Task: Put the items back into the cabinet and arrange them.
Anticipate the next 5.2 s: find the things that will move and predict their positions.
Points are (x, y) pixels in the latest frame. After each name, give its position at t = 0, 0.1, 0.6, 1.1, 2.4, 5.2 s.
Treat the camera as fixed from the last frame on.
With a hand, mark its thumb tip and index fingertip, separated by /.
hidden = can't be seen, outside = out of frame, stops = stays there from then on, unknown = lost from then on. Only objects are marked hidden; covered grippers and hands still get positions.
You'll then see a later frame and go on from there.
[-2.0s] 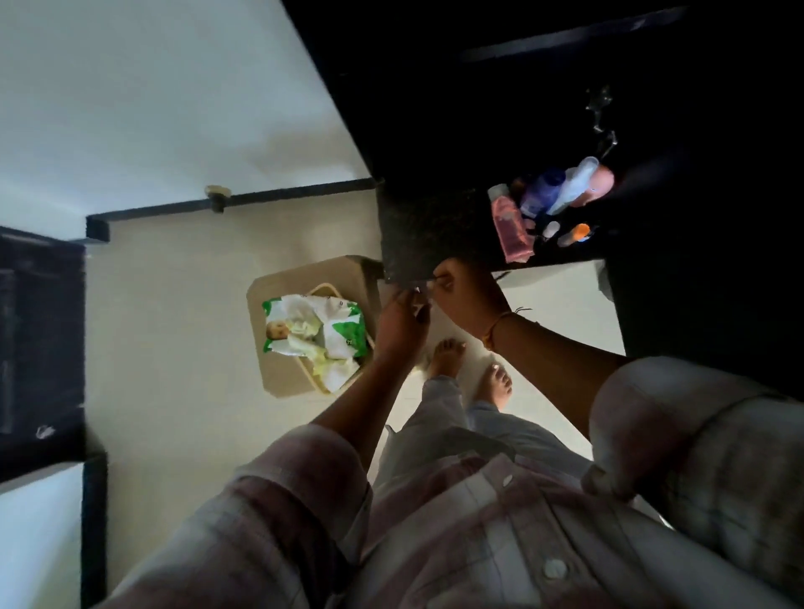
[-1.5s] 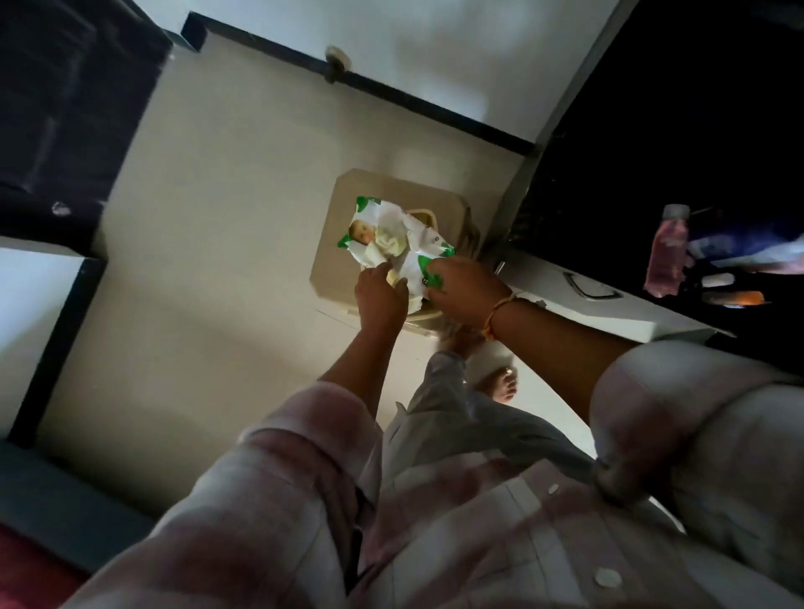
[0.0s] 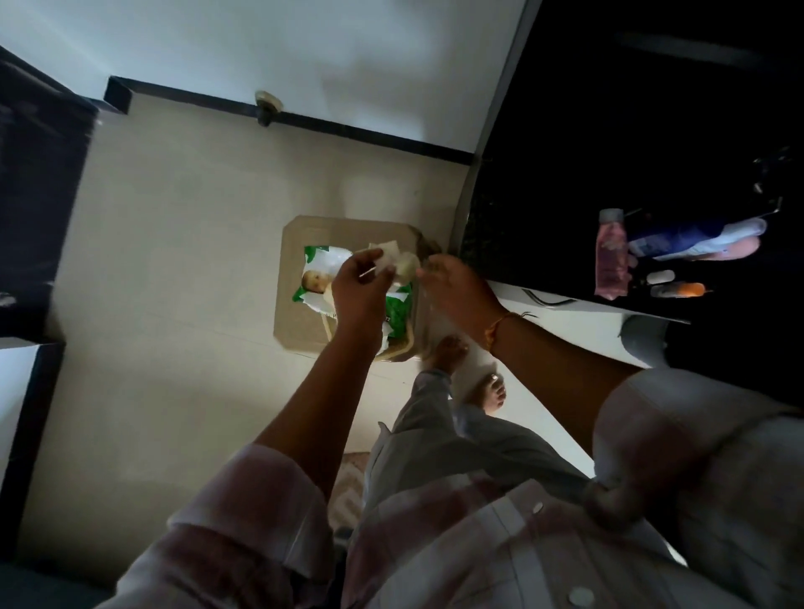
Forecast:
crumpled pale wipe: (397, 261) (428, 257) (577, 213) (581, 192) (504, 267) hidden
left hand: (390, 270)/(382, 257) (429, 274)/(421, 260) (517, 240)/(521, 222) (494, 258)/(495, 210) (483, 253)/(489, 218) (472, 253)/(493, 223)
right hand: (414, 273)/(422, 265) (432, 259)/(441, 249) (573, 261)/(577, 235) (573, 217)/(564, 211) (519, 293)/(511, 288) unknown

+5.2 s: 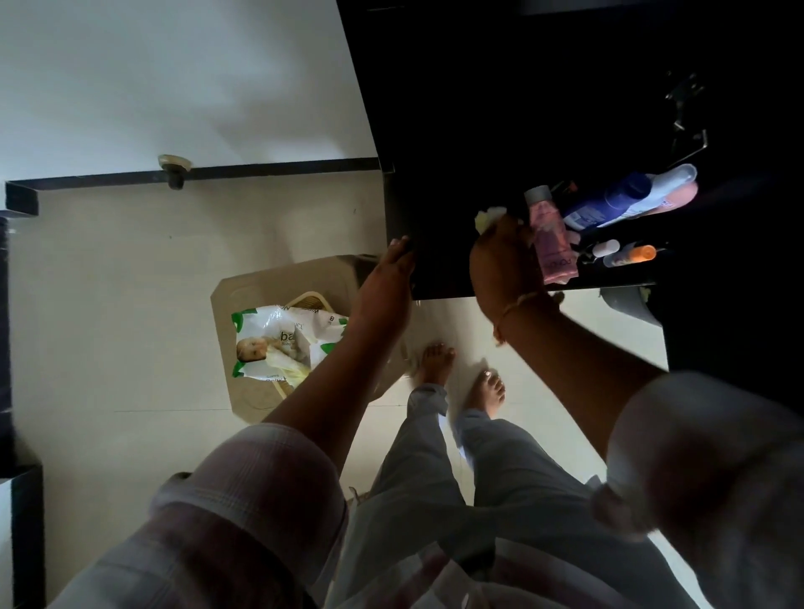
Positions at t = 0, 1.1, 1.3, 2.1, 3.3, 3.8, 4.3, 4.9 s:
crumpled pale wipe: hidden (423, 267) (414, 200) (488, 219) hidden (281, 370) (284, 371) (289, 372)
left hand: (402, 277)/(415, 238) (389, 278)/(400, 244) (366, 281)/(367, 248) (411, 274)/(417, 246) (375, 309)/(377, 280) (299, 364)/(297, 348) (315, 371)/(287, 341) (506, 287)/(512, 285)

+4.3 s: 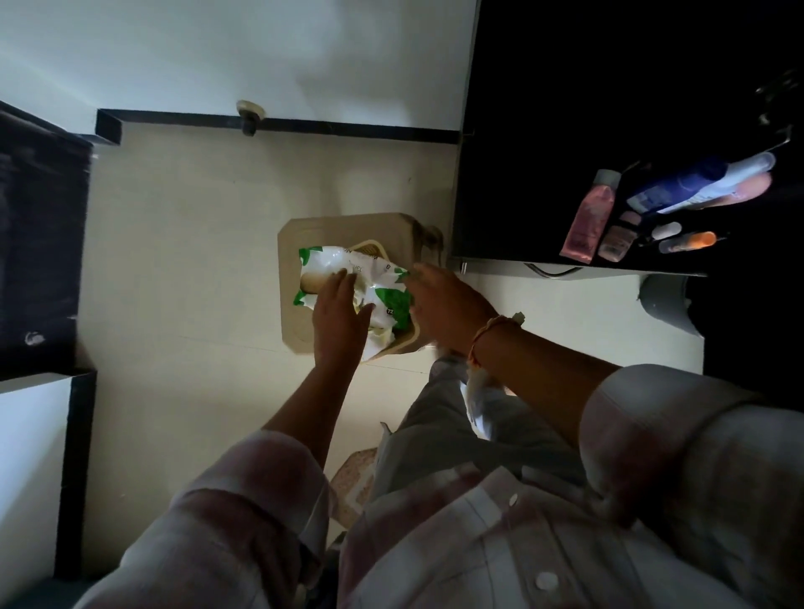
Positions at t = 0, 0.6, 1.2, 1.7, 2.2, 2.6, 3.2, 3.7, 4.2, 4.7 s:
blue lotion bottle: (675, 186) (675, 186) (683, 182) (691, 169) (756, 111) outside outside outside outside outside
white spray bottle: (730, 180) (730, 180) (733, 180) (748, 170) outside outside outside outside hidden hidden
left hand: (371, 308)/(350, 277) (567, 249)/(571, 249) (687, 195)/(722, 145) (701, 173)/(709, 146) (779, 108)/(789, 71) outside outside outside outside outside
right hand: (412, 303)/(405, 282) (569, 275)/(577, 252) (731, 197)/(773, 143) (761, 163)/(760, 155) outside outside outside outside outside outside

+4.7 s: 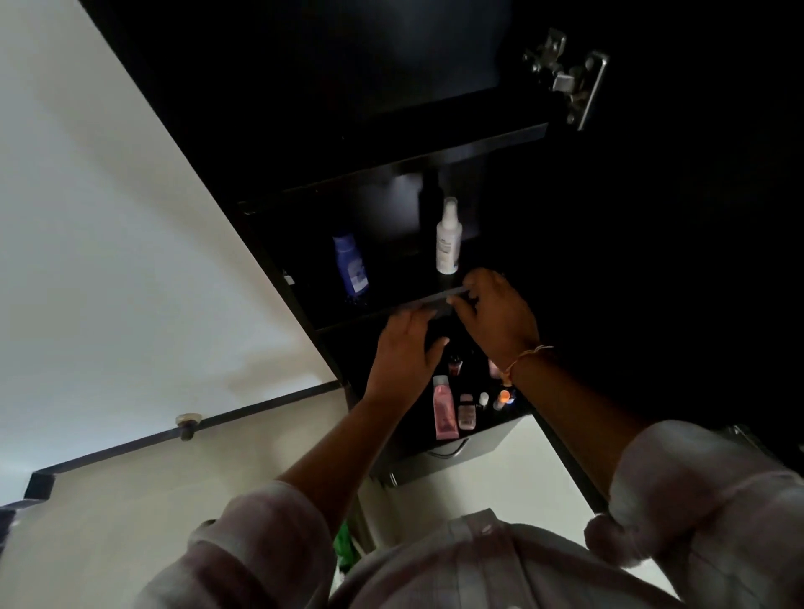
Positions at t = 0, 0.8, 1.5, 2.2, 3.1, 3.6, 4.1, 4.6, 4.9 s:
small pink-capped bottle: (466, 413) (466, 413) (470, 397) (459, 383) (293, 6) hidden outside outside outside
dark nail polish with white cap: (484, 402) (484, 402) (482, 400) (486, 378) (424, 0) outside outside outside outside
left hand: (443, 340)/(433, 317) (461, 419)/(445, 402) (471, 402)/(463, 392) (468, 388)/(459, 392) (329, 38)/(303, 5) unknown
right hand: (454, 301)/(466, 291) (491, 410)/(497, 399) (488, 398)/(482, 395) (487, 378)/(486, 373) outside unknown

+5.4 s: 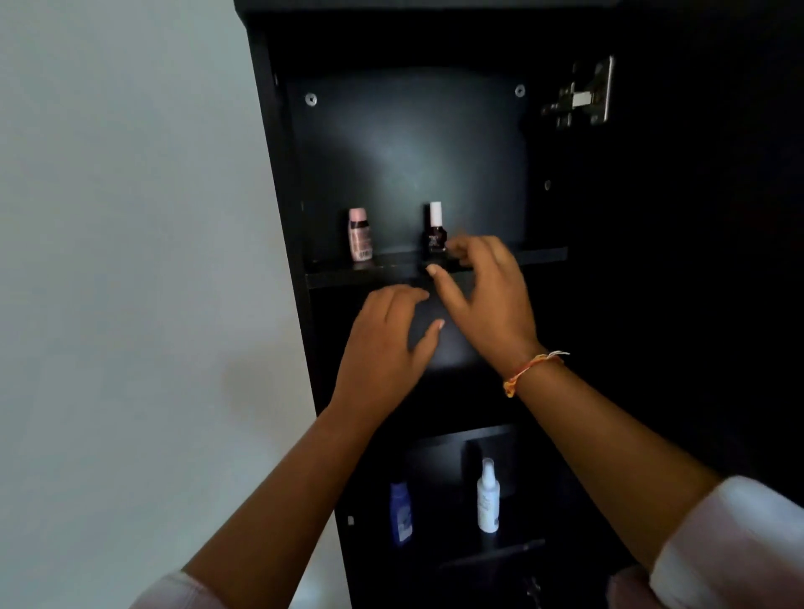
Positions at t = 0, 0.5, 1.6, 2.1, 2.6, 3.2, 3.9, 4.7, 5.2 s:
pink tube with white cap: outside outside outside outside outside (425, 486) (435, 220) (423, 247) (427, 247)
red bottle with black cap: outside outside outside outside outside (477, 483) (514, 238) (494, 212) (490, 216)
left hand: (438, 323)/(423, 297) (477, 552)/(477, 544) outside outside outside (430, 512)/(433, 499) (415, 256)/(415, 241) (387, 252)/(395, 251) (398, 250)/(401, 257)
right hand: (438, 267)/(452, 250) (482, 498)/(489, 498) outside outside outside (478, 486)/(482, 458) (515, 226)/(527, 207) (493, 195)/(500, 190) (482, 205)/(498, 186)

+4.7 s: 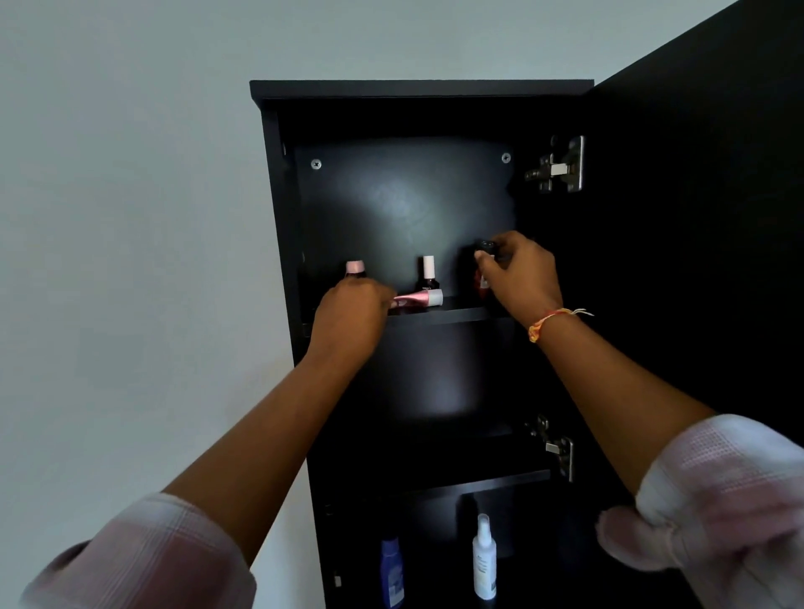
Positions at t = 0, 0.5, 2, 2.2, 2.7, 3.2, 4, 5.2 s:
red bottle with black cap: (484, 267) (481, 270) (487, 301) stops
small orange-capped bottle: outside outside outside outside outside outside outside (433, 527)
small pale blue bottle with black cap: outside outside outside outside outside outside outside (470, 527)
left hand: (381, 304)/(389, 303) (392, 301)/(395, 308) (461, 516)/(460, 521) outside outside outside outside (440, 536)/(434, 525)
right hand: (481, 253)/(489, 247) (473, 260)/(487, 243) (474, 482)/(481, 478) (487, 581)/(499, 590) outside outside outside (471, 526)/(476, 510)

